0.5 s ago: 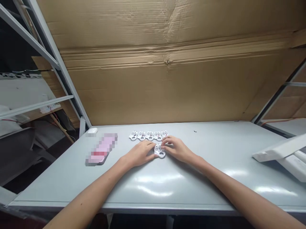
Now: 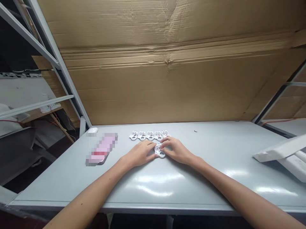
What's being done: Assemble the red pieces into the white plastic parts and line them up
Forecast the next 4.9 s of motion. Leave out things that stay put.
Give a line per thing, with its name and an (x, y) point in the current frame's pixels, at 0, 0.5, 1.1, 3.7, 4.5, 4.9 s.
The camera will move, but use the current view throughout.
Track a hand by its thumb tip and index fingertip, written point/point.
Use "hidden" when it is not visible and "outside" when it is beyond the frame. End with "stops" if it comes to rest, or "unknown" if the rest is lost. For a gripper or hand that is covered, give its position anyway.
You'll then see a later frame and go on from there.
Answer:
white plastic part with ring hole: (160, 151) (159, 151) (164, 152) (174, 134) (175, 137) (175, 137)
white earbud charging case: (93, 131) (93, 131) (93, 131) hidden (160, 223) (156, 214)
white earbud: hidden hidden hidden hidden (157, 213) (151, 210)
right hand: (162, 149)/(158, 152) (164, 154)/(158, 154) (168, 157)/(164, 150) (171, 136)/(168, 128) (165, 217)/(171, 227) (161, 206)/(170, 218)

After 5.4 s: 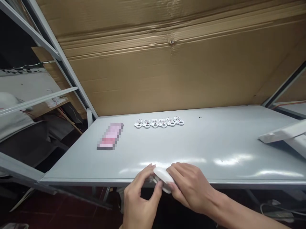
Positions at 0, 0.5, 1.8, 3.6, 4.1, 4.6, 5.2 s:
white earbud charging case: (163, 179) (162, 175) (170, 214) (154, 207) (147, 209) (88, 174) (103, 122)
white earbud: (155, 180) hidden hidden hidden hidden (79, 193) hidden
left hand: (158, 181)/(156, 170) (156, 179)/(160, 167) (168, 218)/(168, 205) unknown
right hand: (168, 179)/(173, 187) (166, 175)/(172, 185) (168, 202)/(172, 212) (162, 212)/(160, 207) (155, 216)/(155, 213) (162, 202)/(153, 196) (173, 189)/(165, 191)

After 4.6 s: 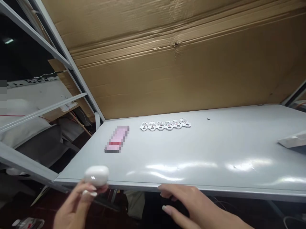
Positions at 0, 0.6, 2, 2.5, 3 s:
white earbud charging case: (97, 176) (110, 125) stops
white earbud: (89, 193) hidden hidden hidden outside
left hand: (93, 188)/(94, 189) (112, 123)/(110, 126) unknown
right hand: (169, 207)/(160, 201) (181, 195)/(173, 196) (181, 189)/(175, 192) (182, 197)/(175, 197) outside

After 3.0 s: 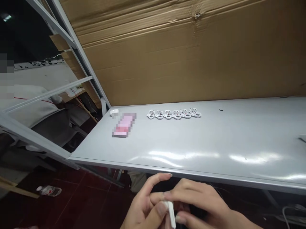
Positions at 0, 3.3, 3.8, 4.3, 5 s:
right hand: (176, 218)/(158, 203) (206, 110)/(203, 110) (205, 110)/(203, 109) stops

